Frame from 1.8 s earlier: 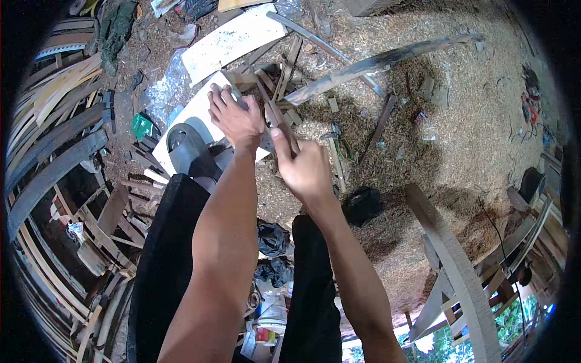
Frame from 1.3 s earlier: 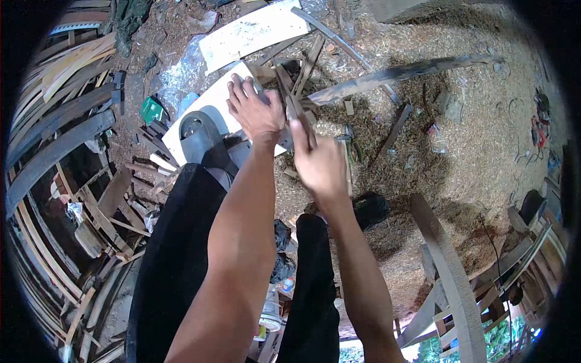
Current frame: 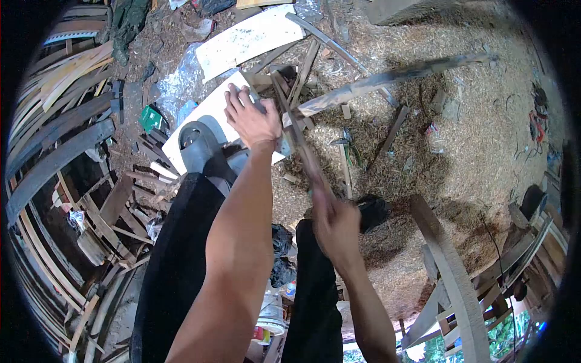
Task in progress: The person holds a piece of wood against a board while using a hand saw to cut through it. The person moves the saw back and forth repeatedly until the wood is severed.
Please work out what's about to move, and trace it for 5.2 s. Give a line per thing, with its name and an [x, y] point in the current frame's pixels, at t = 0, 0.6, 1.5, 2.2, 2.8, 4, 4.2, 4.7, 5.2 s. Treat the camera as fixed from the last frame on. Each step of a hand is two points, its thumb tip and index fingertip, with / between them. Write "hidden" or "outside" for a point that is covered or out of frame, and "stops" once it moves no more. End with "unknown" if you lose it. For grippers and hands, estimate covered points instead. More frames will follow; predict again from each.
hand saw with wooden handle: [302, 150] [316, 171] [289, 114] [316, 172] [318, 176] [316, 178] [287, 109] [292, 123] [300, 147]
right hand: [314, 193]/[316, 192] [332, 222]/[332, 211] [293, 137]/[297, 161] [332, 228]/[335, 218] [332, 239]/[333, 241] [331, 234]/[331, 226] [293, 136]/[300, 156] [298, 150]/[303, 174] [312, 183]/[314, 192]

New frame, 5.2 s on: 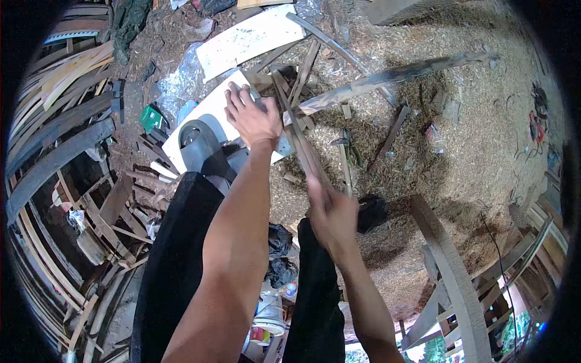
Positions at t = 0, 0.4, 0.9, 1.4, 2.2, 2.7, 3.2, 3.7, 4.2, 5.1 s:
hand saw with wooden handle: [300, 145] [318, 178] [309, 161] [294, 121] [319, 178] [318, 173] [307, 153] [293, 118] [287, 108] [315, 164]
right hand: [312, 181]/[315, 191] [333, 243]/[331, 241] [321, 206]/[321, 206] [298, 146]/[301, 170] [331, 234]/[325, 235] [336, 232]/[334, 238] [320, 193]/[319, 205] [296, 148]/[304, 162] [293, 131]/[298, 153] [329, 208]/[331, 224]

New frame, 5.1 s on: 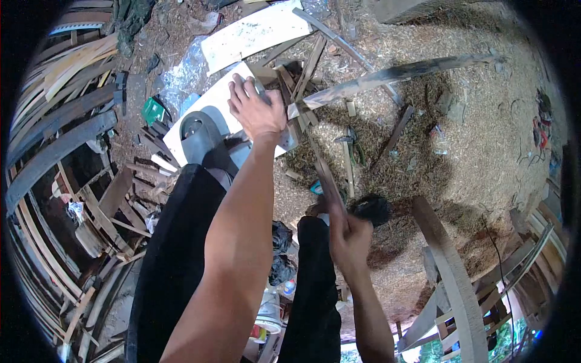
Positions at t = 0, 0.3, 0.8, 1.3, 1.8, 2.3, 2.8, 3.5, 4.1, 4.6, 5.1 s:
hand saw with wooden handle: [319, 159] [299, 115] [296, 107] [296, 106] [305, 131] [316, 158] [325, 176] [307, 144] [299, 118] [314, 155] [320, 170]
right hand: [333, 205]/[333, 221] [304, 144]/[308, 165] [300, 134]/[304, 156] [299, 131]/[305, 153] [315, 166]/[315, 183] [330, 205]/[327, 207] [340, 229]/[338, 238] [320, 186]/[323, 186] [305, 152]/[307, 172] [328, 207]/[328, 212] [332, 234]/[330, 232]

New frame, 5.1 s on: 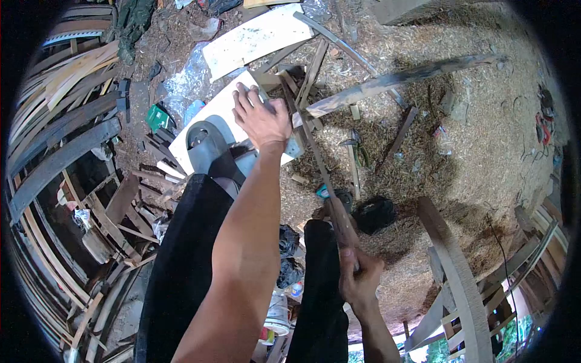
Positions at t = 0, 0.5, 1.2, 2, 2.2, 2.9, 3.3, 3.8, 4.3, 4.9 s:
hand saw with wooden handle: [326, 179] [321, 171] [330, 189] [301, 118] [314, 152] [329, 183] [315, 150] [308, 135] [300, 116] [299, 110]
right hand: [339, 241]/[337, 239] [336, 235]/[336, 243] [342, 258]/[342, 261] [306, 146]/[312, 166] [327, 191]/[327, 202] [345, 244]/[344, 249] [326, 188]/[325, 204] [318, 169]/[323, 195] [308, 145]/[309, 167] [306, 134]/[309, 160]

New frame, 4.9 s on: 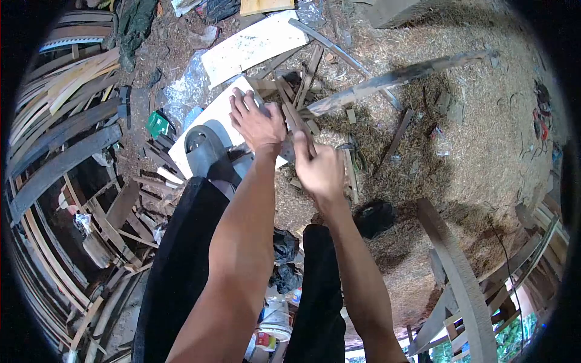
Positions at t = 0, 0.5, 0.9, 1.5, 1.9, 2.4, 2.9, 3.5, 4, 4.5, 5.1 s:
hand saw with wooden handle: [291, 113] [302, 143] [322, 182] [320, 180] [297, 127] [289, 110] [308, 154] [320, 177] [321, 182] [303, 145] [295, 123]
right hand: [299, 135]/[303, 161] [312, 179]/[314, 190] [340, 254]/[340, 248] [335, 252]/[337, 256] [302, 154]/[304, 175] [293, 132]/[300, 155] [320, 199]/[321, 206] [332, 234]/[333, 236] [338, 251]/[338, 250] [313, 179]/[314, 195] [302, 152]/[307, 172]

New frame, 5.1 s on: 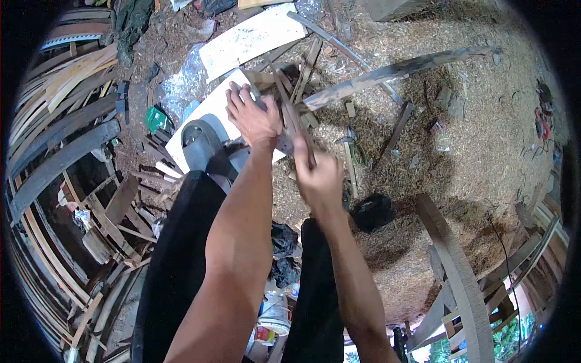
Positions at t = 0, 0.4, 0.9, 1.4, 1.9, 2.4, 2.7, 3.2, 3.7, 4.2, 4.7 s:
hand saw with wooden handle: [290, 116] [301, 138] [319, 176] [305, 149] [287, 110] [290, 112] [309, 153] [284, 99] [296, 125] [318, 172] [318, 174]
right hand: [298, 145]/[303, 165] [309, 176]/[311, 188] [331, 249]/[331, 244] [319, 192]/[315, 199] [293, 130]/[296, 153] [297, 141]/[302, 157] [321, 197]/[320, 204] [289, 121]/[295, 148] [304, 162]/[310, 177] [337, 245]/[336, 238] [332, 229]/[333, 231]

